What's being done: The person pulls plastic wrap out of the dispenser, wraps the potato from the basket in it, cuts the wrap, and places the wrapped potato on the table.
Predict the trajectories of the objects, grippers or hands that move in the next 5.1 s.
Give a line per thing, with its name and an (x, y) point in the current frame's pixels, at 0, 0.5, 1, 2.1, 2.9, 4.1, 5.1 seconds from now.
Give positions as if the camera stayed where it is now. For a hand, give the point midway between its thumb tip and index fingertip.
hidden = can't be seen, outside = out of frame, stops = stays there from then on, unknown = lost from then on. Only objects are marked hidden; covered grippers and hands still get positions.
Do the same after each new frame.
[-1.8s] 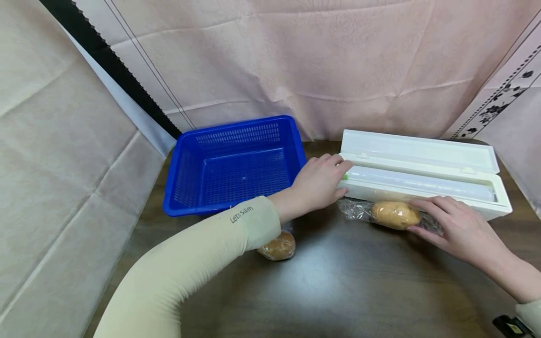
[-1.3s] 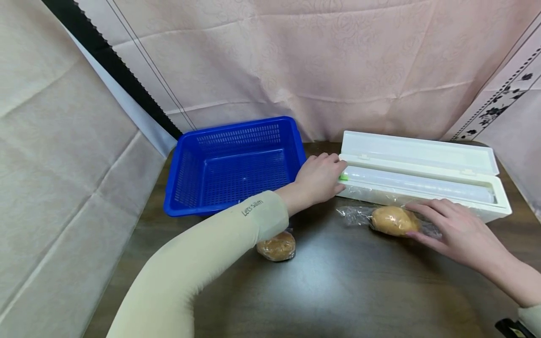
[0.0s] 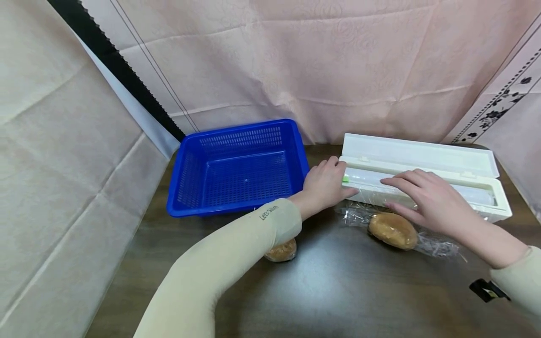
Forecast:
green slide cutter: (346, 180) hidden hidden (349, 180) (401, 188) (466, 199) (501, 207)
right hand: (381, 193) (359, 177) (348, 180) (353, 181) (403, 191) (468, 201) (504, 207)

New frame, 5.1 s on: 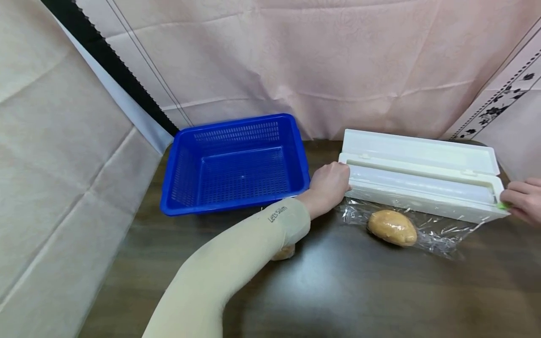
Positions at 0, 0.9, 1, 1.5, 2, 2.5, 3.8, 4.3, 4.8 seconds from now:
sheet of clear plastic wrap: (402, 224) (402, 224) (403, 225) (403, 226) (405, 230) (404, 235) (403, 236) (401, 233) (400, 233)
left hand: (346, 185) (352, 177) (352, 178) (348, 189) (345, 207) (343, 225) (393, 231) (390, 230) (385, 227)
right hand: (506, 205) (481, 207) (484, 208) (493, 220) (494, 246) (483, 264) (415, 241) (404, 246) (402, 243)

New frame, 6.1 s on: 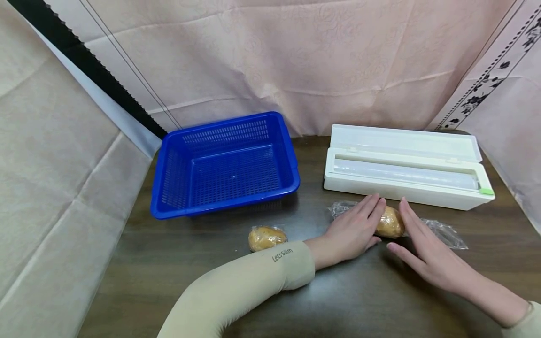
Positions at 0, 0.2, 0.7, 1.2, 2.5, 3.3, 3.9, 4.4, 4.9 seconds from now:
large oval potato: (388, 222) (386, 220) (387, 216) (382, 208) (377, 199) (371, 195) (364, 198) (359, 199) (360, 202)
sheet of clear plastic wrap: (391, 223) (390, 221) (390, 217) (383, 208) (379, 199) (372, 195) (366, 198) (361, 199) (362, 202)
left hand: (380, 221) (379, 219) (379, 213) (374, 207) (364, 193) (351, 187) (347, 182) (342, 181) (346, 180)
right hand: (394, 226) (392, 225) (391, 219) (383, 209) (381, 203) (374, 200) (371, 201) (366, 203) (366, 205)

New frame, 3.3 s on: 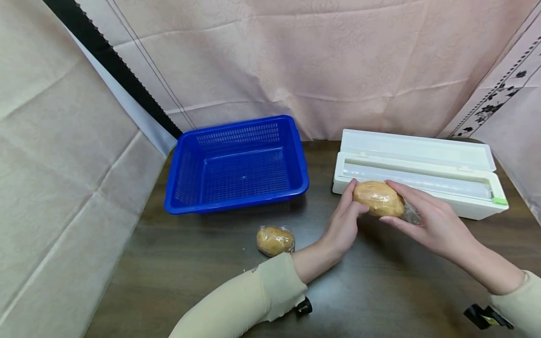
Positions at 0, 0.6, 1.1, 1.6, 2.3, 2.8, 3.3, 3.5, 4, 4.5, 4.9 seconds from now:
large oval potato: (379, 199) (372, 201) (367, 202) (368, 205) (367, 208) (367, 208) (369, 206) stops
sheet of clear plastic wrap: (380, 199) (374, 201) (369, 202) (370, 205) (369, 208) (368, 208) (371, 206) stops
left hand: (359, 190) (356, 185) (350, 184) (354, 183) (362, 206) (361, 207) (364, 206) stops
right hand: (382, 203) (379, 204) (374, 206) (374, 208) (375, 210) (377, 210) (381, 210) (381, 206) (388, 202) (393, 194) (389, 193)

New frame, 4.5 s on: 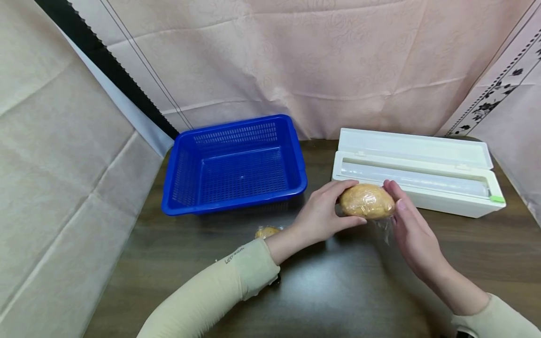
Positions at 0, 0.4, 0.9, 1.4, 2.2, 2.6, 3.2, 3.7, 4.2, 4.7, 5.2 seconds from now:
large oval potato: (367, 201) (367, 202) (366, 202) (365, 204) (363, 211) (359, 213) (356, 216) (339, 226) (333, 239) (331, 240) (325, 241)
sheet of clear plastic wrap: (369, 202) (368, 203) (368, 203) (366, 205) (364, 212) (360, 214) (356, 217) (340, 227) (334, 239) (332, 241) (326, 241)
left hand: (361, 201) (362, 202) (360, 201) (359, 204) (357, 210) (354, 212) (350, 215) (334, 224) (329, 238) (327, 240) (320, 234)
right hand: (392, 193) (387, 193) (387, 192) (382, 195) (377, 202) (372, 201) (368, 202) (388, 198) (391, 196) (391, 198) (394, 201)

